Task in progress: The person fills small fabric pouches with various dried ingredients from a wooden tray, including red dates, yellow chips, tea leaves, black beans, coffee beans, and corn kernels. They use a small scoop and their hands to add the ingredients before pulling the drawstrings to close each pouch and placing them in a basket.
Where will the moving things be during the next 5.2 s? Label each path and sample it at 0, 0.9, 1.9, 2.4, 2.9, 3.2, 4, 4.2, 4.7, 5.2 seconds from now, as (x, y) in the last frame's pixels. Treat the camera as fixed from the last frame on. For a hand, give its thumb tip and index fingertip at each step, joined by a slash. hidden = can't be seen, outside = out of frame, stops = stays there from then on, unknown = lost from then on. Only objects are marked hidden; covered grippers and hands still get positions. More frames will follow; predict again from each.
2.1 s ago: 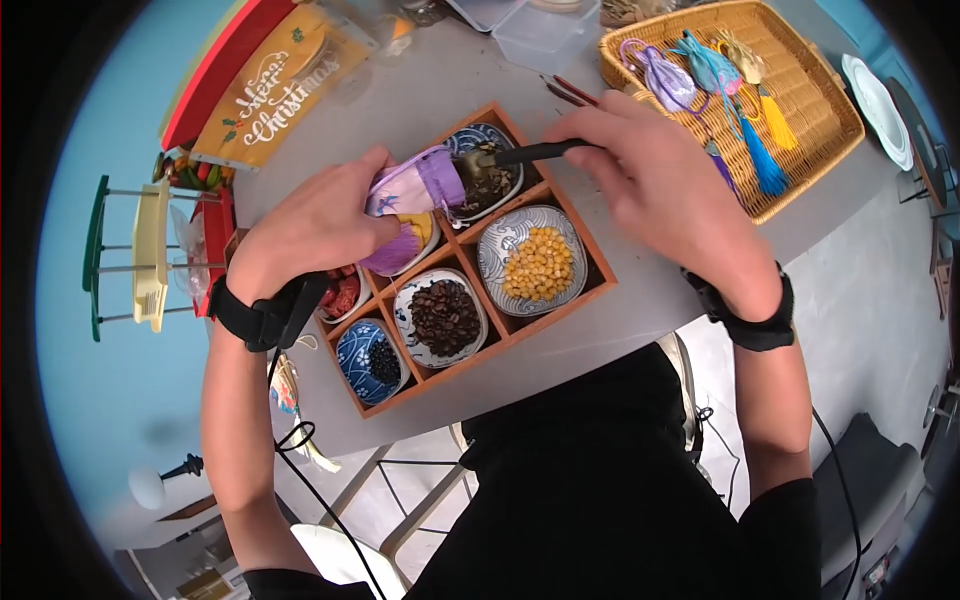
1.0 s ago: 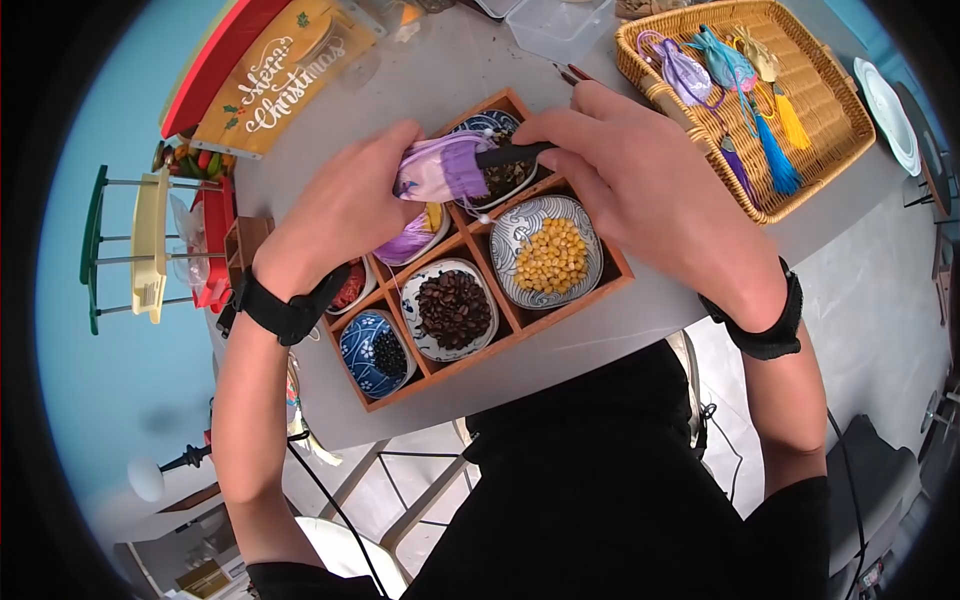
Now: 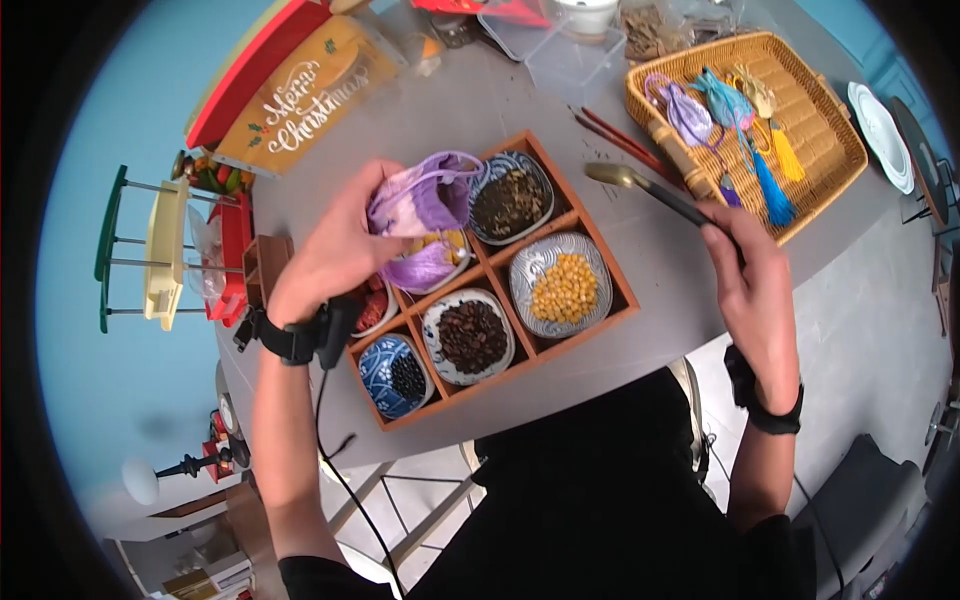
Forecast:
pink and purple floral pouch: (422, 196) (344, 137) (238, 421) (284, 396) stops
gold spoon with black handle: (660, 195) hidden (669, 224) stops
gold pouch with yellow tassel: (756, 96) (756, 96) hidden hidden (751, 97) (791, 87) (487, 412) (489, 410) (477, 359) (465, 368)
left hand: (409, 241)/(414, 191) (376, 186)/(313, 127) (227, 427)/(233, 412) (254, 424)/(255, 426) (289, 394)/(292, 391) (303, 392)/(306, 384) (502, 425)/(494, 400) (503, 425)/(482, 392) (488, 402)/(452, 373) (432, 375)/(419, 378)
right hand: (708, 234)/(703, 216) (339, 90)/(361, 94) (635, 156)/(625, 131) (781, 117)/(793, 123) (755, 106)/(770, 103) (791, 103)/(804, 96) (504, 408)/(492, 366) (518, 429)/(509, 397) (499, 384)/(509, 372) (506, 385)/(513, 380)

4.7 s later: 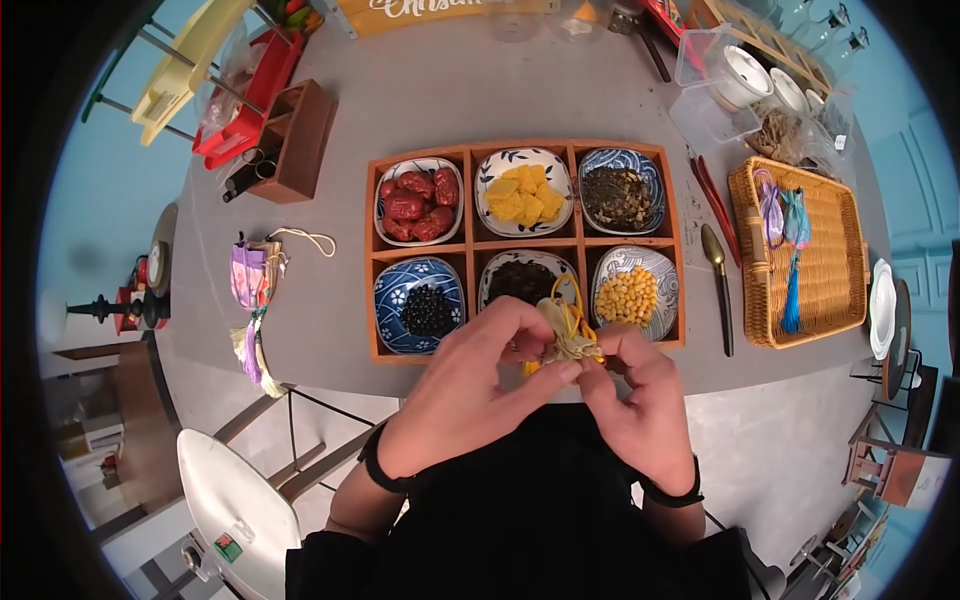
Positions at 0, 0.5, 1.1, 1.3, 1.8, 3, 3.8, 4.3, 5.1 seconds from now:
gold pouch with yellow tassel: (564, 333) (555, 339) (586, 336) (598, 374) (631, 387) (656, 322) (628, 337) (618, 396) (632, 330)
left hand: (570, 381)/(541, 338) (520, 332)/(506, 330) (572, 374)/(564, 349) (597, 413)/(608, 317) (642, 425)/(652, 354) (689, 404)/(695, 364) (632, 379)/(635, 350) (629, 413)/(633, 356) (631, 369)/(609, 313)
right hand: (578, 366)/(592, 358) (588, 371)/(604, 369) (596, 391)/(611, 356) (606, 410)/(634, 358) (655, 422)/(659, 395) (667, 297)/(658, 303) (670, 334)/(662, 321) (658, 423)/(642, 404) (642, 343)/(633, 351)

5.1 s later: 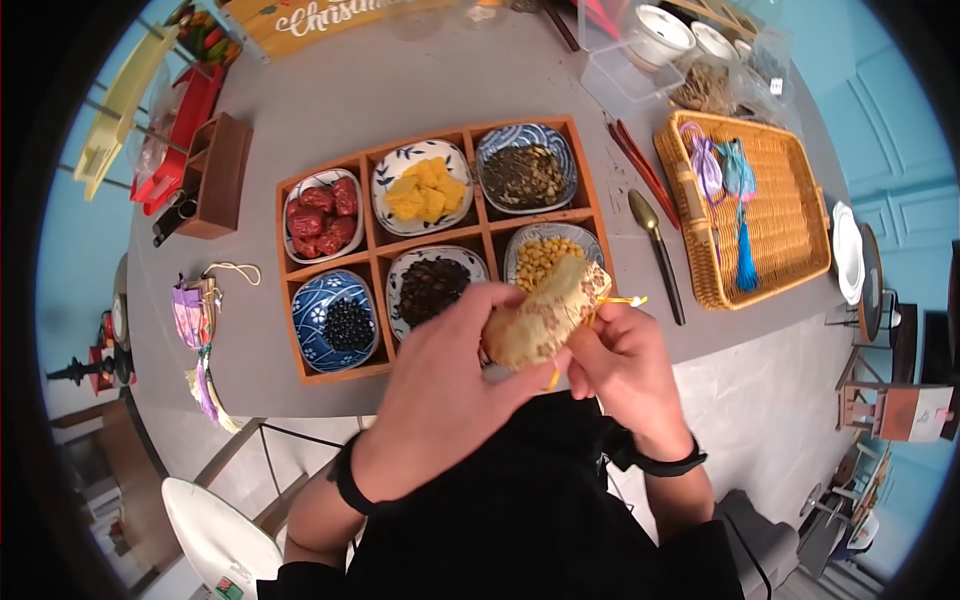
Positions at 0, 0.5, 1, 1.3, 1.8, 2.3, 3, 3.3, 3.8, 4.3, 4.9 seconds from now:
gold pouch with yellow tassel: (546, 313) (570, 286) (520, 278) (449, 281) (170, 330) (195, 313) (191, 328) stops
turquoise pouch with blue tassel: (737, 172) (737, 172) (737, 172) (737, 172) (737, 172) (737, 172) (737, 172) (734, 174) (793, 188) (725, 320) (482, 417)
left hand: (548, 358)/(514, 299) (564, 315)/(531, 272) (495, 261)/(513, 308) (379, 289)/(400, 268) (158, 343)/(168, 331) (196, 334)/(185, 316) (234, 332)/(242, 326) (233, 336)/(241, 329) (237, 334)/(246, 343) (380, 401)/(371, 375) (415, 450)/(400, 416)
right hand: (562, 327)/(556, 336) (566, 308)/(552, 308) (555, 305)/(543, 315) (500, 313)/(491, 304) (671, 288)/(656, 259) (694, 323)/(689, 301) (767, 191)/(775, 172) (737, 182)/(744, 173) (786, 200)/(786, 193) (690, 349)/(728, 301) (473, 432)/(487, 399)

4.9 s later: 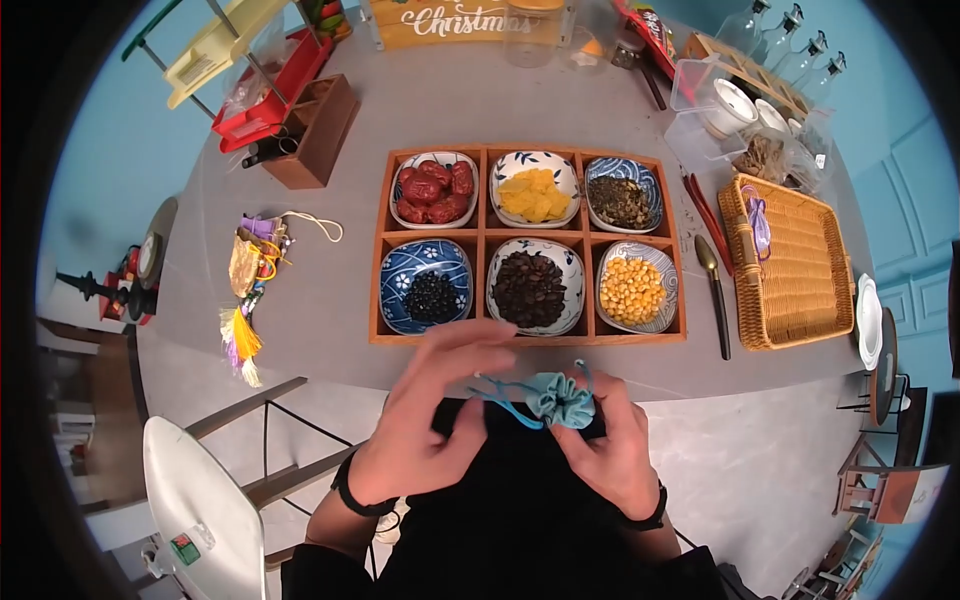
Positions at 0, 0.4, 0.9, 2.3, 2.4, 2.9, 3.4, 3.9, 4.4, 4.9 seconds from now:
turquoise pouch with blue tassel: (559, 400) (556, 418) (557, 431) (564, 435) (556, 431) (550, 438) (503, 434) (490, 410) (466, 371) (515, 267)
left hand: (504, 410)/(513, 362) (525, 440)/(546, 416) (518, 448)/(539, 429) (502, 455)/(530, 443) (493, 456)/(524, 446) (472, 468)/(487, 463) (528, 481)/(492, 335) (537, 426)/(485, 342) (474, 407)/(445, 325) (466, 266)/(507, 225)
right hand: (546, 415)/(574, 379) (543, 439)/(558, 407) (555, 457)/(556, 424) (611, 459)/(608, 443) (607, 458)/(603, 440) (612, 459)/(619, 450) (547, 492)/(536, 442) (514, 490)/(506, 405) (634, 430)/(633, 376) (687, 404)/(695, 373)

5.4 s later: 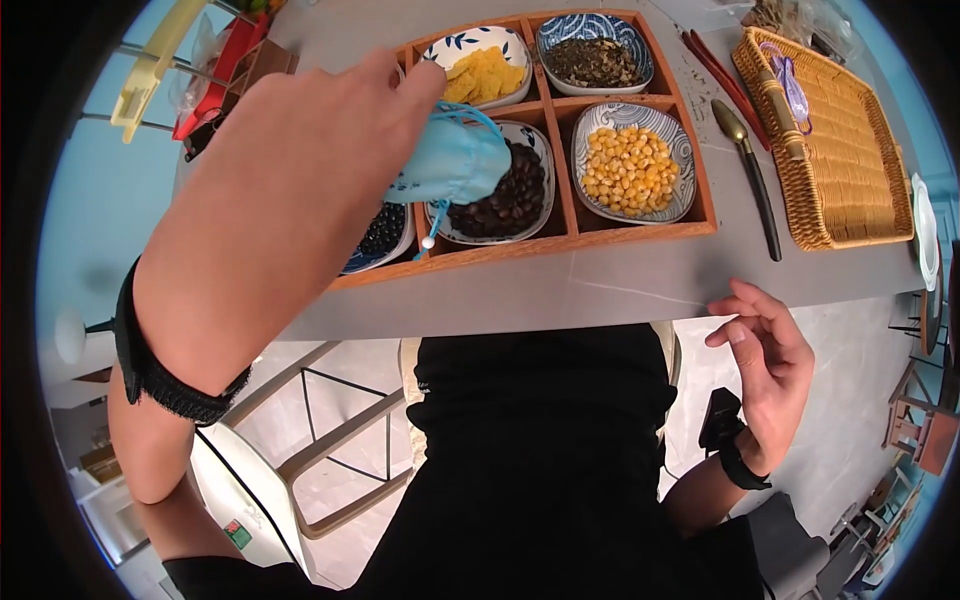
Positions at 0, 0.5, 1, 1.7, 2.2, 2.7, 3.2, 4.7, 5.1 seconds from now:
turquoise pouch with blue tassel: (449, 159) (437, 177) (437, 172) (409, 177) (326, 289) (353, 235) (403, 177) (443, 175) (427, 179)
left hand: (334, 180)/(403, 89) (336, 198)/(389, 120) (347, 205)/(388, 124) (353, 218)/(377, 132) (387, 327)/(331, 204) (367, 280)/(339, 176) (377, 217)/(393, 98) (383, 196)/(389, 143) (372, 207)/(376, 159)
right hand: (727, 329)/(733, 286) (721, 331)/(727, 290) (721, 331)/(726, 290) (705, 336)/(707, 298) (378, 467)/(425, 224) (468, 366)/(473, 258) (482, 270)/(467, 237) (528, 234)/(504, 224) (537, 229)/(513, 227)

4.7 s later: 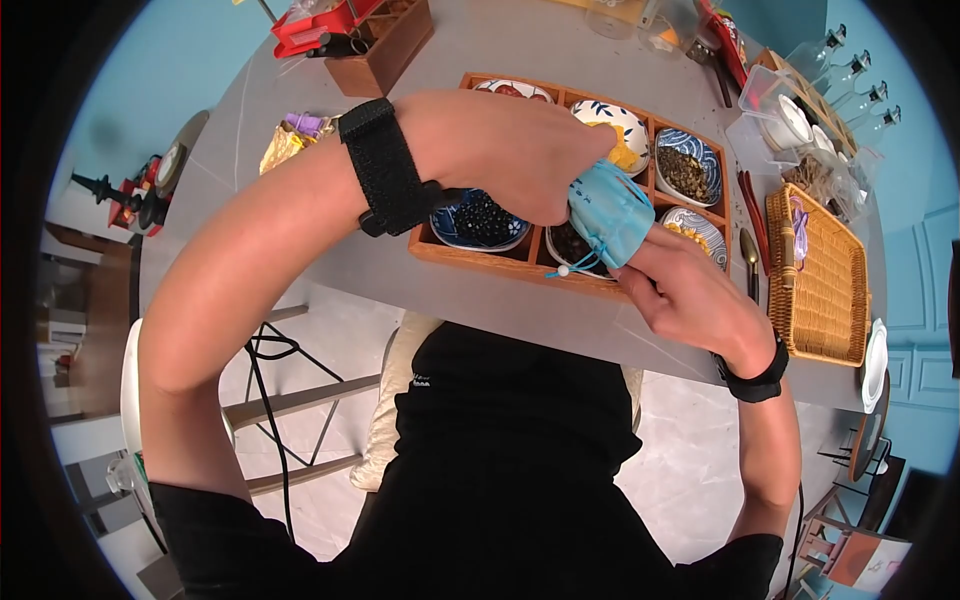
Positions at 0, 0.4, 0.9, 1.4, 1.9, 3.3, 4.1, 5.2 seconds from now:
turquoise pouch with blue tassel: (609, 213) (596, 209) (590, 160) (583, 184) (276, 139) (299, 143) stops
lavender pouch with purple tassel: (799, 240) (799, 240) (799, 240) (799, 240) hidden (629, 367) (606, 389) (631, 380)
left hand: (544, 201)/(563, 166) (527, 205)/(540, 170) (535, 180)/(558, 115) (558, 165)/(550, 172) (258, 144)/(249, 137) (667, 395)/(691, 334) (602, 375)/(635, 352) (585, 368)/(605, 336)
right hand: (630, 276)/(618, 264) (639, 276)/(624, 268) (631, 228)/(642, 186) (602, 181)/(604, 131) (811, 199)/(804, 185) (667, 369)/(692, 342) (627, 400)/(644, 344) (682, 381)/(691, 390)

